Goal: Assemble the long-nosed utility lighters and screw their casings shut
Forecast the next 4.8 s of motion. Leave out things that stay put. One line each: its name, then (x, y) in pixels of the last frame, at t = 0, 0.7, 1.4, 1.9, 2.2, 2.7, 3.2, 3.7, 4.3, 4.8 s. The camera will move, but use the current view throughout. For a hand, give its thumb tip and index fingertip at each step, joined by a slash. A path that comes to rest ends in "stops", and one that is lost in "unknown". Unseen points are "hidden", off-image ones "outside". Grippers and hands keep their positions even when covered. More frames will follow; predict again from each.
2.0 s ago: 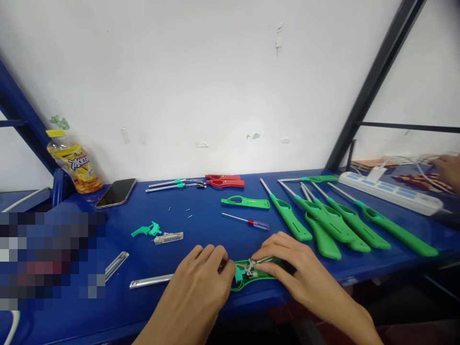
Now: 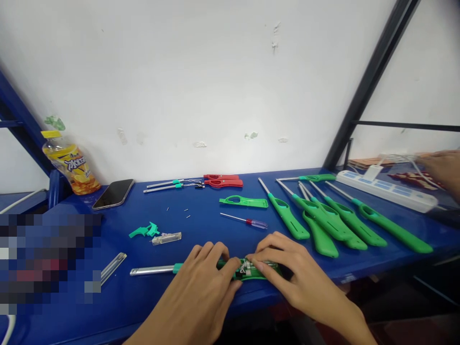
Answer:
green utility lighter: (234, 269) (233, 269) (233, 271) (224, 275) stops
green casing half: (244, 201) (244, 201) (244, 201) (236, 209) (229, 216) (242, 255) (241, 272) (242, 272) hidden hidden
left hand: (229, 278)/(241, 275) (231, 277)/(241, 273) (231, 275)/(241, 267) (197, 240)/(209, 237) (192, 233)/(212, 208) (196, 253)/(213, 251) (199, 266)/(211, 273) (198, 264)/(212, 271) (201, 263)/(208, 279) (178, 269)/(197, 258)
right hand: (257, 261)/(250, 273) (256, 260)/(250, 272) (258, 210)/(246, 200) unknown

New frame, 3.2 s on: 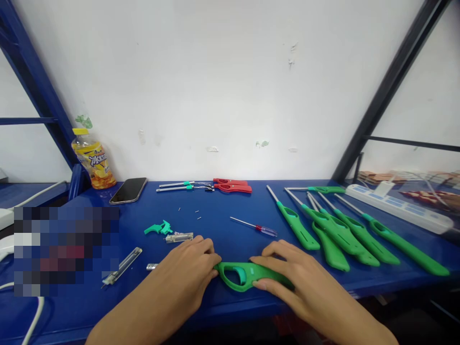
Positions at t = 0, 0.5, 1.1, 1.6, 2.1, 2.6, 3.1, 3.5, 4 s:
green utility lighter: (236, 275) (236, 275) (238, 276) (236, 275) (238, 269) (247, 261) (252, 263) (251, 266) (246, 258)
left hand: (210, 266)/(221, 275) (210, 264)/(223, 273) (212, 263)/(218, 280) (190, 267)/(208, 258) (200, 260)/(216, 258) (218, 251)/(232, 255) (222, 251)/(241, 259) (222, 253)/(242, 259) (220, 254)/(234, 253)
right hand: (256, 282)/(249, 271) (264, 278)/(253, 262) (264, 279)/(254, 266) (264, 279)/(252, 263) (262, 279)/(253, 264) (266, 279)/(256, 255) (273, 280)/(259, 255) (266, 282)/(252, 255) (265, 273)/(258, 257)

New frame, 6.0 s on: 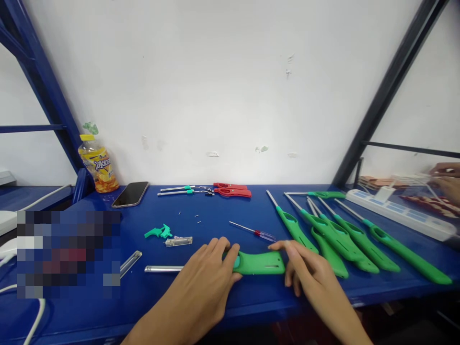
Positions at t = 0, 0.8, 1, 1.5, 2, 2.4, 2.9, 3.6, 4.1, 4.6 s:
green utility lighter: (234, 264) (220, 265) (220, 265) (220, 265) (220, 265) (220, 265) (220, 265) (209, 269) (210, 265) (203, 272)
small screwdriver: (254, 232) (254, 232) (255, 231) (275, 210) (251, 208) (251, 210) (251, 212) (280, 223) (279, 230) (271, 233)
tiny screw: (198, 221) (199, 221) (199, 221) (218, 228) (224, 238) (227, 241) (230, 242) (264, 246) (266, 250) hidden
left hand: (233, 272)/(240, 247) (198, 225)/(196, 215) (203, 225)/(201, 214) (212, 226)/(217, 228) (223, 238)/(227, 242) (225, 240)/(229, 244) (230, 240)/(232, 235) (255, 248)/(267, 239) (257, 254)/(268, 245) (245, 270)/(258, 259)
right hand: (283, 245)/(270, 249) (268, 239)/(264, 229) (267, 233)/(265, 229) (280, 196)/(277, 193) (263, 190)/(256, 181) (260, 192)/(253, 182) (259, 195)/(249, 185) (275, 208)/(267, 202) (270, 213)/(263, 212) (259, 215)/(253, 210)

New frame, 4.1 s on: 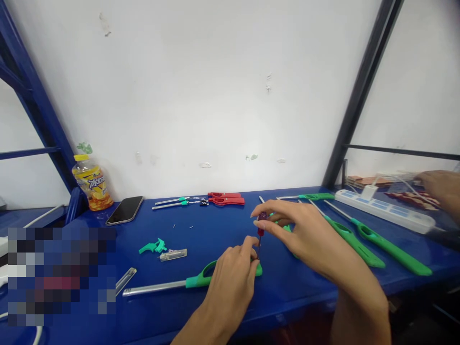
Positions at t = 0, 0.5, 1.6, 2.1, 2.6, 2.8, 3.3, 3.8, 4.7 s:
green utility lighter: (206, 277) (199, 285) (187, 285) stops
small screwdriver: (260, 237) (253, 240) (243, 239) stops
left hand: (251, 261)/(261, 251) (240, 278)/(252, 266) (230, 274)/(241, 266) stops
right hand: (257, 220)/(250, 220) (247, 223)/(242, 219) (234, 218)/(245, 228) (238, 214)/(246, 225) (239, 212)/(235, 228) (235, 216)/(251, 224) (241, 208)/(235, 227) (239, 214)/(235, 230) (232, 222)/(249, 225)

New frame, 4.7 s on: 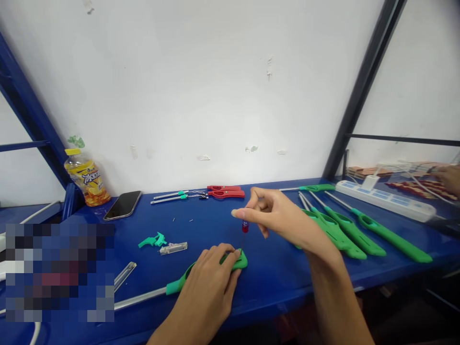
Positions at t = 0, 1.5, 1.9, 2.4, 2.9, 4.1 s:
right hand: (233, 214)/(250, 217) (238, 207)/(233, 223) (234, 213)/(240, 215) (232, 218)/(250, 219) stops

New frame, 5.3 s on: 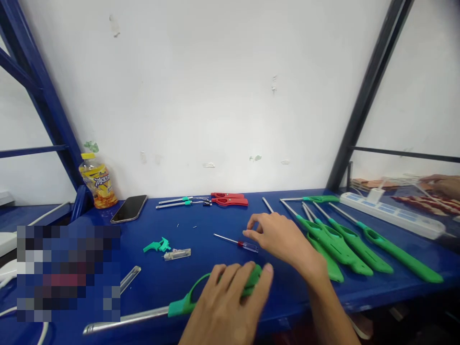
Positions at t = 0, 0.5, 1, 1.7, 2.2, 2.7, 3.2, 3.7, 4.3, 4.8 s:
green utility lighter: (198, 295) (236, 262) (249, 244) (234, 243) (232, 241) (276, 233) (263, 242) (262, 251) stops
red casing half: (230, 201) (230, 201) (230, 201) (230, 201) (230, 201) (230, 201) (230, 201) (229, 211) (227, 229) (224, 227)
red casing half: hidden hidden hidden hidden hidden hidden hidden hidden (233, 234) (223, 276)
right hand: (244, 231)/(248, 234) (223, 231)/(221, 241) (239, 214)/(245, 204) (220, 228)/(236, 233) (218, 232)/(238, 243) (270, 209)/(267, 211) (255, 222)/(259, 214) unknown

